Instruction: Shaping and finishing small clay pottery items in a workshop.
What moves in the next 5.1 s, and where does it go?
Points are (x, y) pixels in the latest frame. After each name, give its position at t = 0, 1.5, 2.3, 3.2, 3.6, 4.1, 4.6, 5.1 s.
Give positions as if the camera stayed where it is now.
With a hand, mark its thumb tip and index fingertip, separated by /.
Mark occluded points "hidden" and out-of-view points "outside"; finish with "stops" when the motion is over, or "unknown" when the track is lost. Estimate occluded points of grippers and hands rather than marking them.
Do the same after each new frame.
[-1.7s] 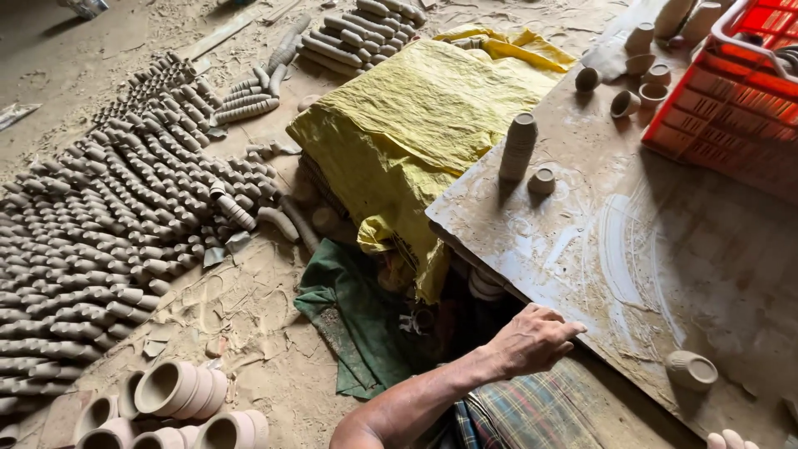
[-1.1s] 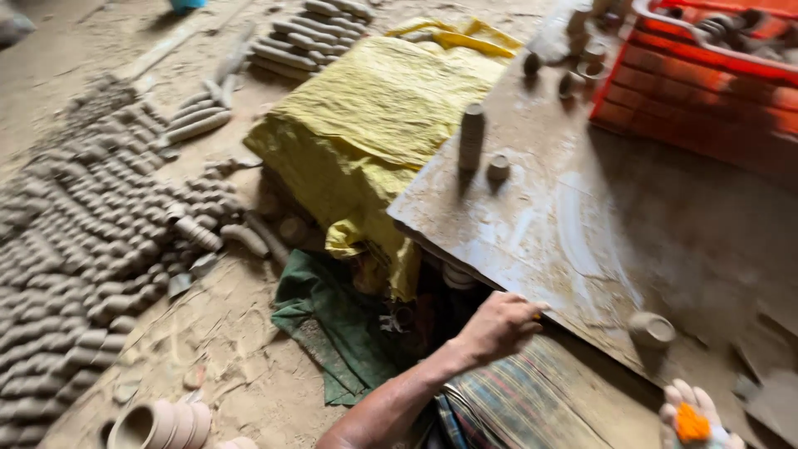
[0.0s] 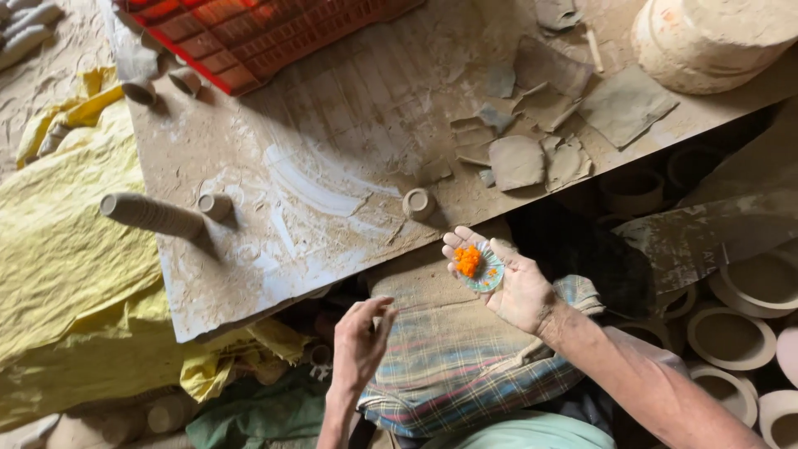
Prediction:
blue-green pleated paper sweet cup: (481, 268) (478, 272) (474, 272) (477, 274) (475, 274) (474, 277) (472, 283) (472, 285)
orange sweet (laddu): (468, 259) (468, 268) (460, 267) (464, 270) (464, 270) (454, 253) stops
left hand: (394, 309)/(390, 296) (459, 273)/(471, 246) (461, 289)/(463, 242) (451, 281)/(466, 254) (462, 288)/(468, 251) (455, 287)/(473, 260) (465, 285)/(470, 260) (458, 280)/(468, 256)
right hand: (496, 235)/(460, 228) (485, 237)/(450, 236) (481, 240)/(446, 235) (480, 243)/(444, 239) (482, 242)/(445, 238) (476, 247)/(447, 238) stops

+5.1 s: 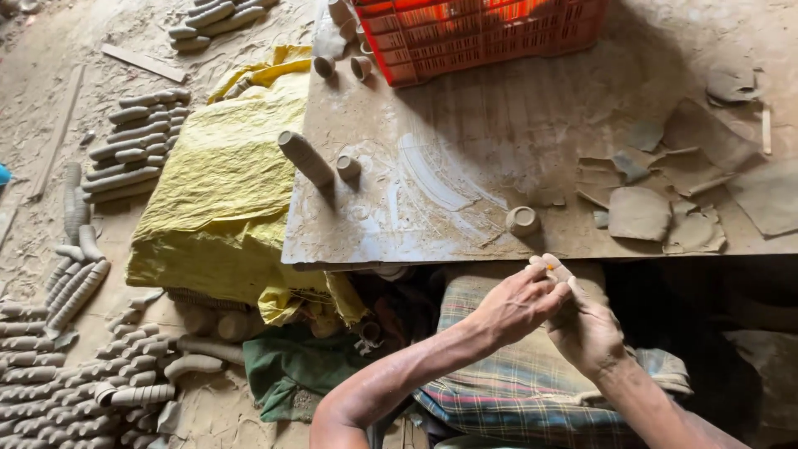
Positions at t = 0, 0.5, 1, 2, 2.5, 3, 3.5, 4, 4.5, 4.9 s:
orange sweet (laddu): (548, 273) (546, 275) (545, 278) (554, 293) (569, 279) hidden hidden hidden hidden hidden
left hand: (546, 303)/(564, 283) (556, 299)/(565, 285) (543, 270)/(551, 270) (554, 291)/(562, 291) (553, 268)/(574, 270) (514, 332)/(543, 332) (549, 292)/(555, 268) (547, 278)/(556, 262) (531, 287)/(551, 270) (537, 288)/(540, 280)
right hand: (574, 277)/(546, 260) (575, 276)/(544, 261) (577, 276)/(546, 260) (579, 277)/(549, 260) (581, 273)/(553, 256) (569, 286)/(543, 266) (590, 282)/(557, 265) (582, 282)/(554, 274) (572, 285)/(542, 275) (573, 288)/(542, 270)

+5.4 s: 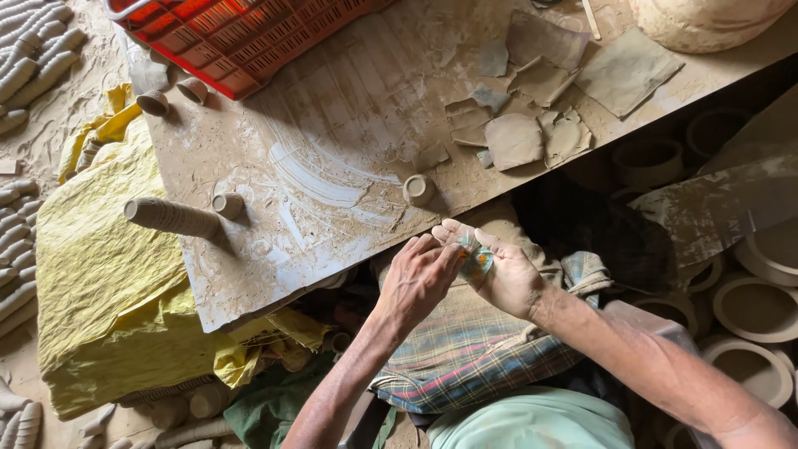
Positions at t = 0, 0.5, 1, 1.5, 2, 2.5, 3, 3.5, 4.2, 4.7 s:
left hand: (460, 261)/(455, 248) (465, 255)/(452, 254) (466, 264)/(463, 257) (485, 268)/(478, 257) (456, 258)/(454, 253) (466, 251)/(458, 251) (452, 250)/(451, 245) (468, 253)/(463, 251) (469, 259)/(464, 250) (466, 250)/(457, 248)

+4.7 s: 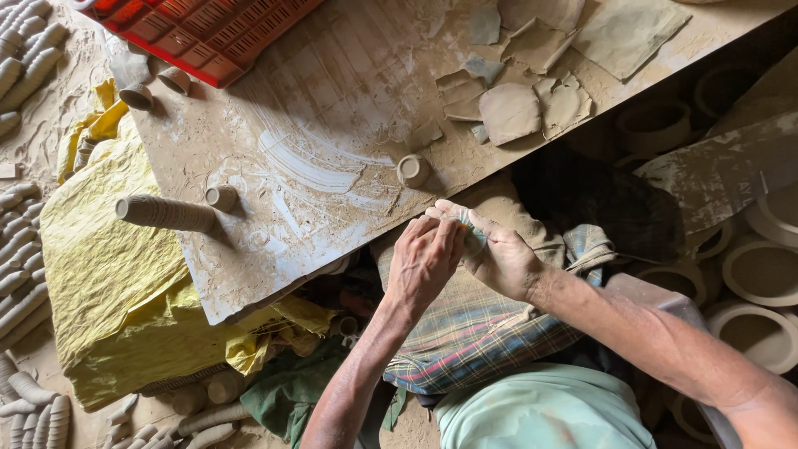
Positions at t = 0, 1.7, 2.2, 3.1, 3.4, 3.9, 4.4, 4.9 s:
blue-green pleated paper sweet cup: (474, 236) (463, 227) (466, 226) (461, 235) (463, 235) (461, 235) (464, 239) (459, 244)
right hand: (476, 213)/(445, 211) (476, 183)/(439, 174) (478, 197)/(445, 189) (474, 202)/(438, 197) (476, 202)/(441, 196) (476, 203)/(440, 198) (474, 206)/(438, 200) (471, 212)/(434, 208)

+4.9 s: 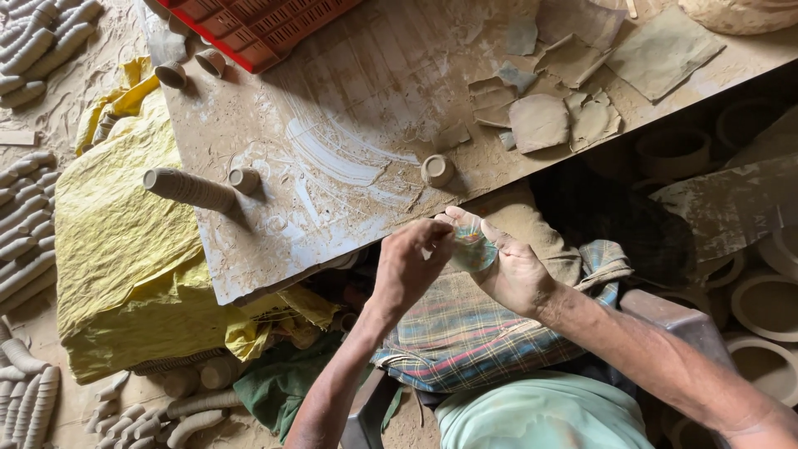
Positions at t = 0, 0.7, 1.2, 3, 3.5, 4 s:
blue-green pleated paper sweet cup: (473, 249) (471, 250) (476, 250) (479, 252) (481, 227) (479, 256)
left hand: (451, 238)/(449, 231) (449, 240)/(449, 236) (472, 244)/(463, 239) (447, 241)/(457, 241) unknown

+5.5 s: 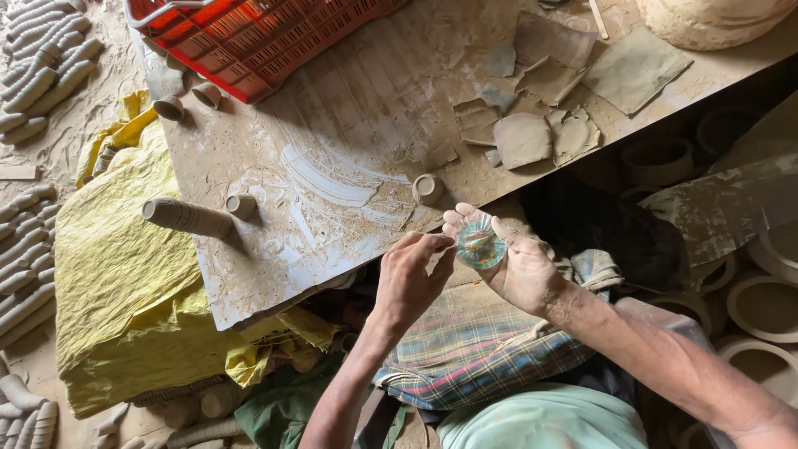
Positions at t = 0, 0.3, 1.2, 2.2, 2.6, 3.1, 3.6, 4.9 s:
left hand: (452, 251)/(448, 244) (455, 250)/(448, 245) (461, 254)/(454, 255) (487, 272)/(477, 266) (489, 271)/(481, 264) (483, 270)/(474, 269) (463, 270)/(460, 269) (441, 249)/(432, 249)

